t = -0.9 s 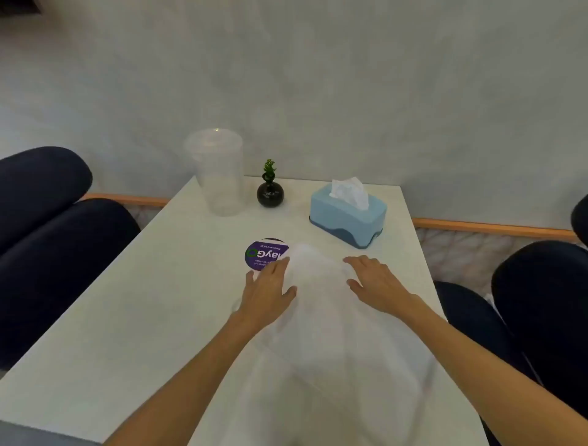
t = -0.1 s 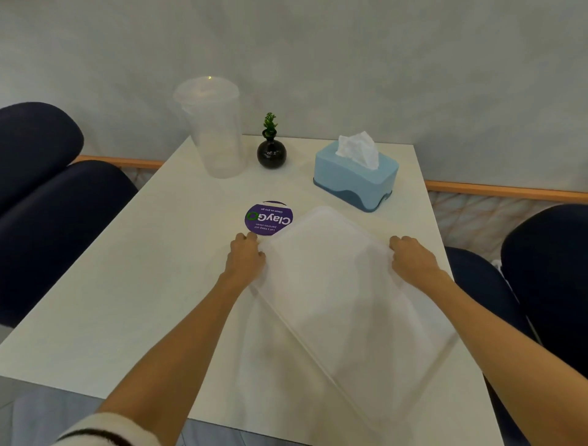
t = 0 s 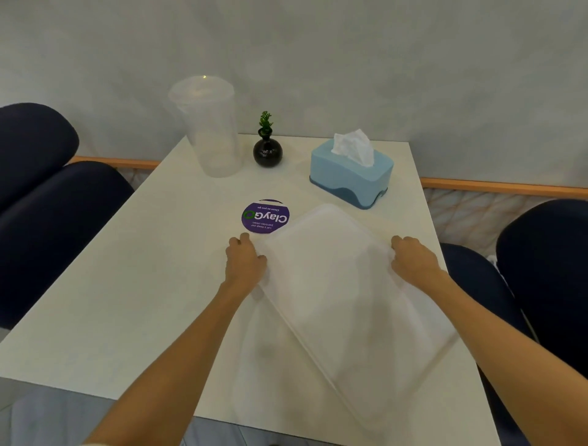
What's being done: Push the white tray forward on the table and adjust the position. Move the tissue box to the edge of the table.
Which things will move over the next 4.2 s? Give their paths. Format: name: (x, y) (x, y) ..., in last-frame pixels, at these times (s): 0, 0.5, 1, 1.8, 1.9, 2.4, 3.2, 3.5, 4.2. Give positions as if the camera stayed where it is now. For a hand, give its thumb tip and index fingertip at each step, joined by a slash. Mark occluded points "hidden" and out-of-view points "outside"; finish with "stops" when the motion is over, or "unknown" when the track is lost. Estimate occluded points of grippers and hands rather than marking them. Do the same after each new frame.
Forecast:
white plastic tray: (351, 306) (361, 310) (370, 303) (371, 298) (374, 299) (371, 306) stops
blue tissue box: (351, 173) (351, 173) (351, 173) (351, 173) (351, 173) (351, 173) (356, 169) (369, 162) (374, 141)
left hand: (261, 256)/(247, 240) (279, 281)/(279, 281) (306, 257)/(304, 256) (305, 250)/(302, 239) (302, 242)/(300, 231) (314, 171)/(314, 162) (323, 154)/(321, 165) (341, 153)/(332, 164) (350, 130)/(342, 144)
right hand: (397, 256)/(396, 248) (424, 272)/(424, 272) (444, 287)/(451, 294) (446, 284)/(453, 280) (440, 273)/(447, 263) (400, 204)/(404, 194) (386, 167)/(385, 169) (405, 153)/(400, 161) (407, 128)/(401, 140)

